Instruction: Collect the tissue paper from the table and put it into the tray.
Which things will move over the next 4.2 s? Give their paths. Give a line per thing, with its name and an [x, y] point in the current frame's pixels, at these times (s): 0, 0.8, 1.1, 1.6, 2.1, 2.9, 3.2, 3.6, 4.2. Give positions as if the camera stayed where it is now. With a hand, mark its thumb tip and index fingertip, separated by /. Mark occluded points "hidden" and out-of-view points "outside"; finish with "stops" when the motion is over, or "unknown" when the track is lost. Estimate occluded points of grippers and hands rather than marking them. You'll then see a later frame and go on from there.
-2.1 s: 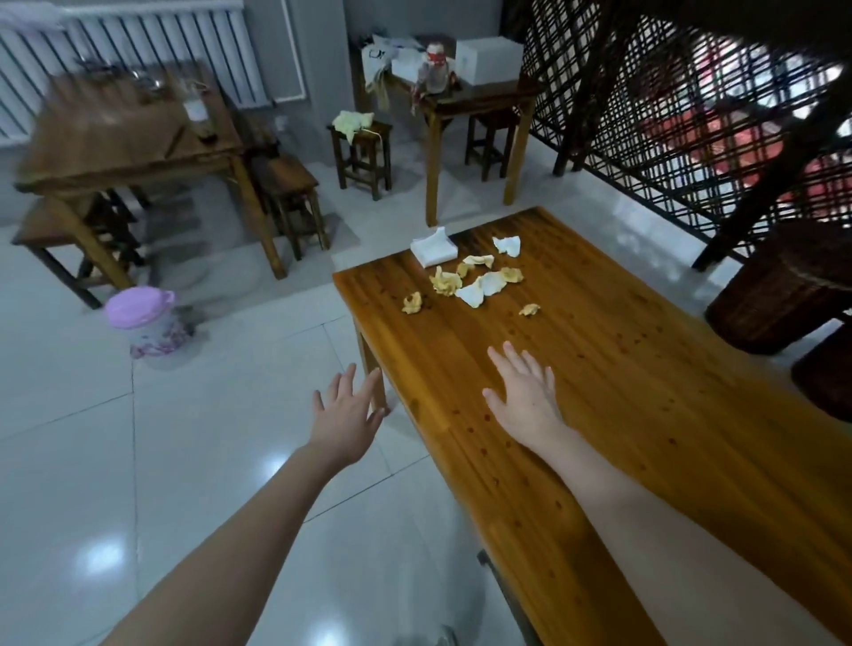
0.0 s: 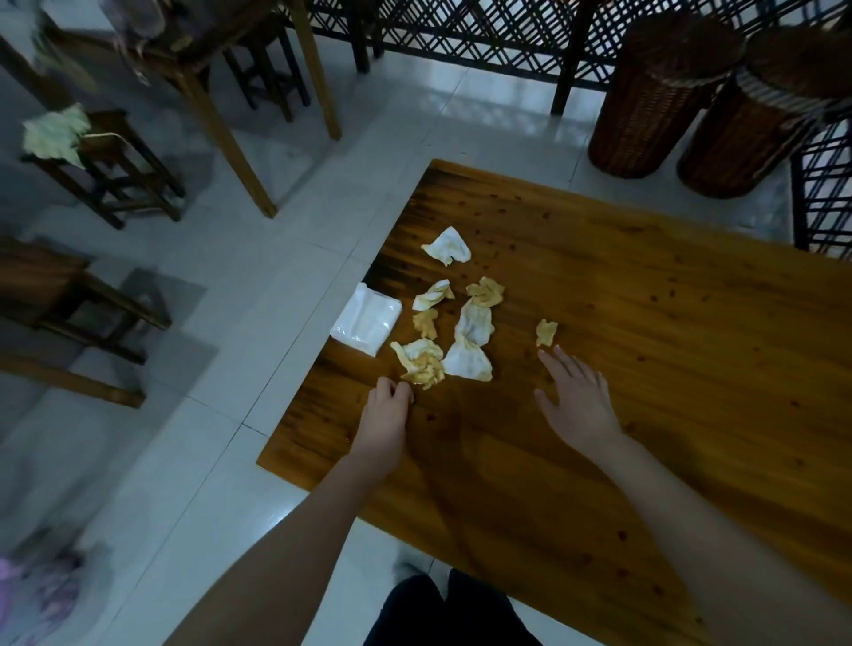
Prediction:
crumpled yellow-stained tissue wad: [421, 361] [433, 359] [429, 353] [427, 338] [428, 320] [403, 282] [410, 282] [449, 302] [614, 413]
small yellow tissue scrap: [546, 333] [546, 333] [546, 333] [538, 336] [502, 327] hidden hidden hidden hidden
long white and yellow tissue bunch: [473, 330] [473, 330] [473, 330] [473, 330] [473, 330] [463, 335] [470, 328] [509, 339] [696, 503]
left hand: [411, 409]/[414, 392] [438, 377]/[441, 317] [432, 359]/[439, 326] [429, 337]/[438, 325] [426, 323]/[435, 309] [403, 291]/[410, 276] [409, 289]/[417, 278] [445, 311]/[459, 295] [605, 428]/[624, 421]
right hand: [538, 386]/[543, 345] [560, 368]/[572, 335] [543, 354]/[556, 322] [541, 339]/[535, 312] [507, 330]/[500, 305] [453, 345]/[472, 296] [480, 327]/[479, 297] [524, 342]/[521, 319] [717, 522]/[720, 494]

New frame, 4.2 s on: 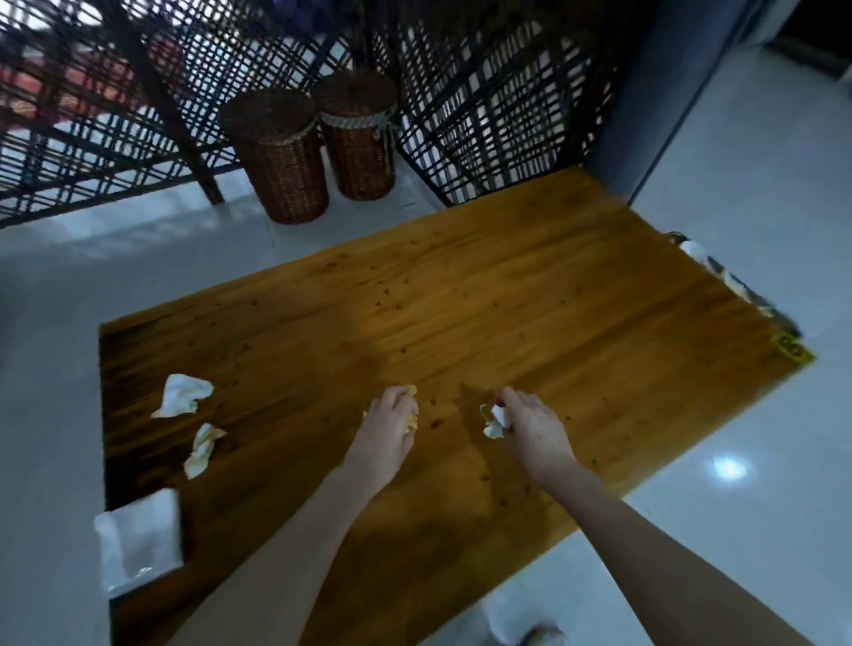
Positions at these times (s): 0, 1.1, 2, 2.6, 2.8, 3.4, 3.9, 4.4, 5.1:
crumpled yellow-stained tissue wad: [411, 410] [614, 372] [637, 314] [635, 300] [645, 303] [666, 301] [662, 308] [662, 308] hidden
long white and yellow tissue bunch: [494, 420] [767, 408] [775, 312] [754, 276] [745, 277] [727, 314] stops
left hand: [413, 427]/[420, 410] [735, 374]/[740, 360] [747, 268]/[749, 257] [760, 239]/[759, 227] [774, 236]/[769, 227] [789, 230]/[778, 220] [794, 237]/[774, 217] [770, 248]/[749, 227] [739, 382]/[703, 364]
right hand: [511, 420]/[498, 402] [848, 412]/[827, 379] [838, 293]/[824, 269] [825, 239]/[805, 227] [812, 234]/[800, 226] [819, 241]/[804, 228] [830, 235]/[813, 222] [821, 237]/[800, 217] [780, 318]/[749, 299]

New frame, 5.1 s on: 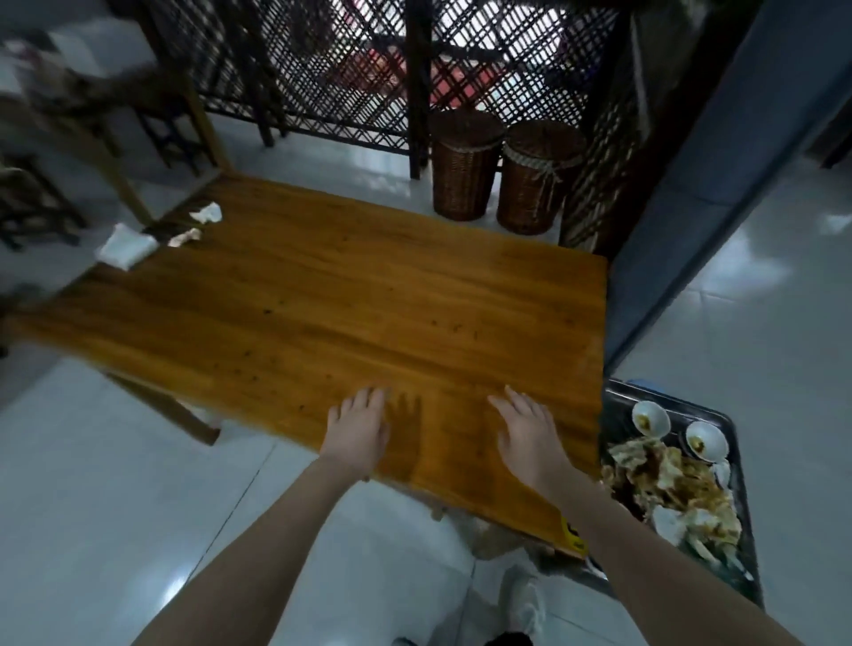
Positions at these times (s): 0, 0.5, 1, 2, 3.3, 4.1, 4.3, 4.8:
twisted stained tissue: [184, 237] [184, 237] [184, 237] [184, 237] [182, 216] [187, 211] [202, 216] [249, 291]
crumpled white tissue: [206, 213] [206, 213] [206, 213] [206, 213] [203, 208] [205, 212] [219, 222] [265, 303]
left hand: [388, 414]/[385, 383] [242, 416]/[234, 383] [126, 387]/[115, 362] [123, 257]/[121, 239] [113, 218]/[119, 208] [120, 208]/[128, 199] [141, 205]/[151, 196] [202, 259]/[222, 244]
right hand: [502, 424]/[493, 387] [353, 387]/[337, 357] [238, 338]/[223, 315] [214, 243]/[211, 226] [189, 213]/[186, 208] [194, 214]/[189, 205] [207, 223]/[204, 208] [250, 301]/[259, 271]

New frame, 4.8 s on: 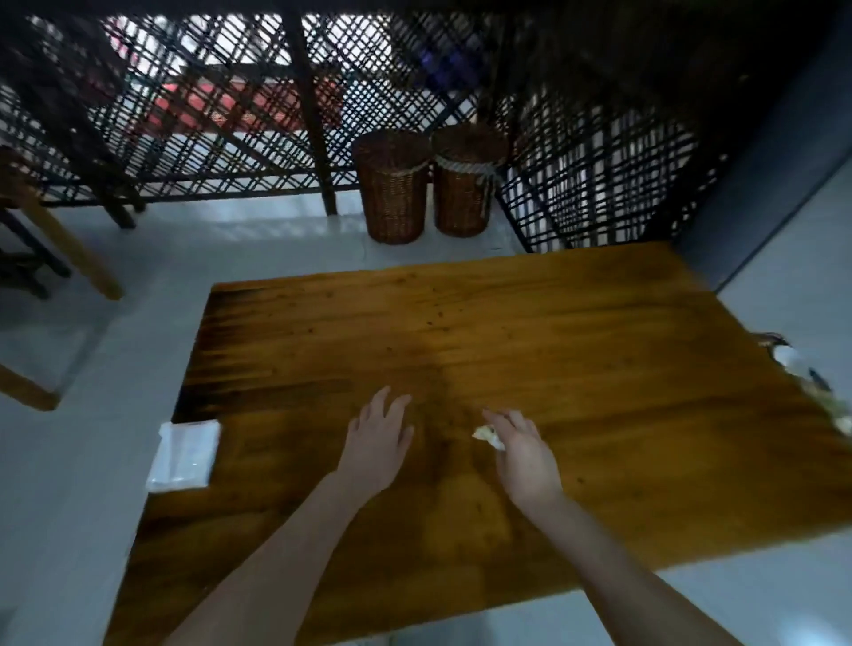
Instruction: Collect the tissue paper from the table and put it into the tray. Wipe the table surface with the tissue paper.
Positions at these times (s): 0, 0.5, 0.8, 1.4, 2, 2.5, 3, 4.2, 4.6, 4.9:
twisted stained tissue: [487, 436] [699, 523] [789, 537] outside outside outside hidden hidden hidden hidden
crumpled white tissue: [495, 438] [704, 527] [793, 543] outside outside outside hidden hidden hidden hidden
left hand: [409, 424]/[407, 392] [608, 482]/[599, 447] [704, 480]/[695, 443] outside/[850, 401] outside outside outside/[840, 334] outside/[832, 495] outside/[782, 637] outside
right hand: [504, 447]/[485, 404] [723, 541]/[699, 488] [812, 564]/[792, 508] outside outside outside outside outside outside/[827, 524] [765, 592]/[721, 570]

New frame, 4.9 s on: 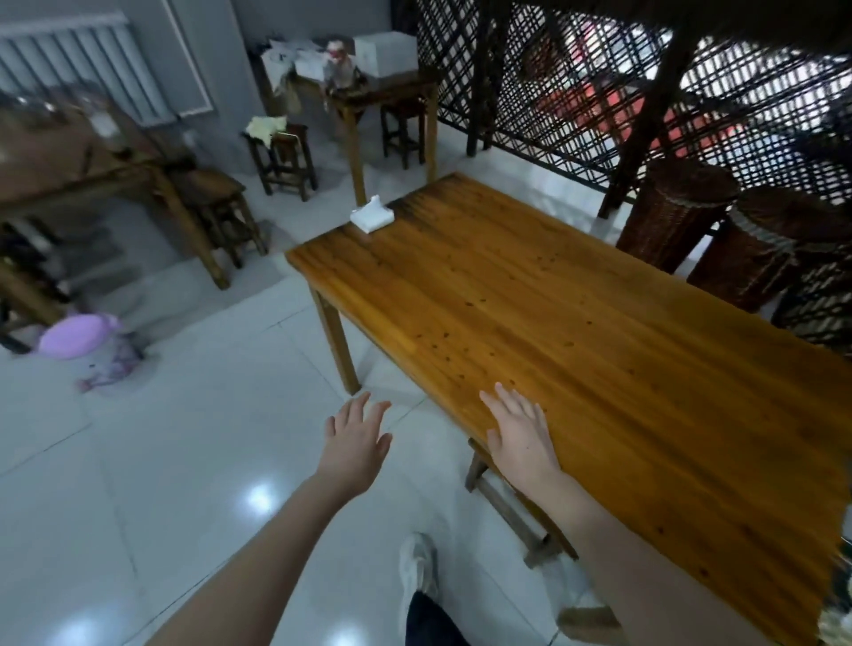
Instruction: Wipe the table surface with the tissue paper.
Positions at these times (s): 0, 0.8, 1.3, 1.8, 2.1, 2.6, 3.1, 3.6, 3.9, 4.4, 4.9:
left hand: [389, 428]/[386, 398] [269, 252]/[264, 234] [246, 167]/[245, 151] [264, 163]/[268, 152] [290, 176]/[296, 166] [312, 191]/[318, 185] [320, 190]/[326, 186] [331, 202]/[342, 192] [342, 215]/[355, 196] [354, 223]/[364, 205] [358, 222]/[366, 203]
right hand: [497, 420]/[485, 382] [371, 242]/[364, 220] [331, 170]/[326, 150] [336, 183]/[338, 167] [353, 193]/[359, 178] [366, 204]/[370, 192] [367, 199]/[375, 193] [363, 184]/[369, 182] [366, 193]/[370, 192] [374, 206]/[380, 203] [371, 194]/[378, 191]

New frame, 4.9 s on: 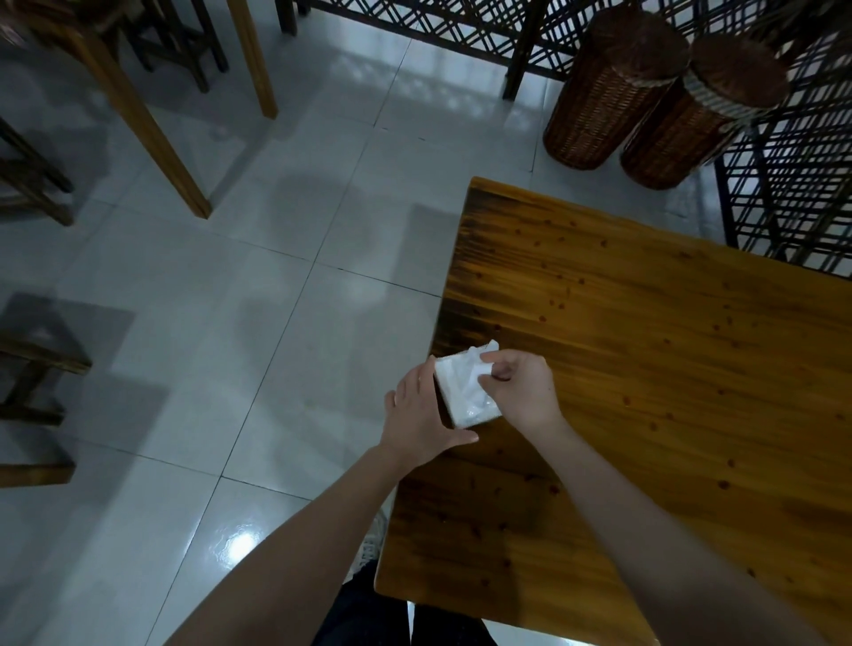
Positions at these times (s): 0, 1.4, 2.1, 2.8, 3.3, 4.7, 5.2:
clean white tissue sheet: hidden [500, 385] [570, 449] [586, 580] [493, 571] [490, 553] [489, 546]
left hand: [478, 433]/[434, 359] [456, 418]/[444, 356] [464, 438]/[459, 360] [417, 545]/[433, 462] [407, 571]/[418, 488] [398, 574]/[414, 493] [396, 573]/[414, 493]
right hand: [483, 374]/[483, 352] [514, 389]/[506, 365] [611, 462]/[611, 429] [613, 593]/[610, 553] [513, 600]/[518, 564] [502, 575]/[496, 581] [495, 557]/[480, 564]

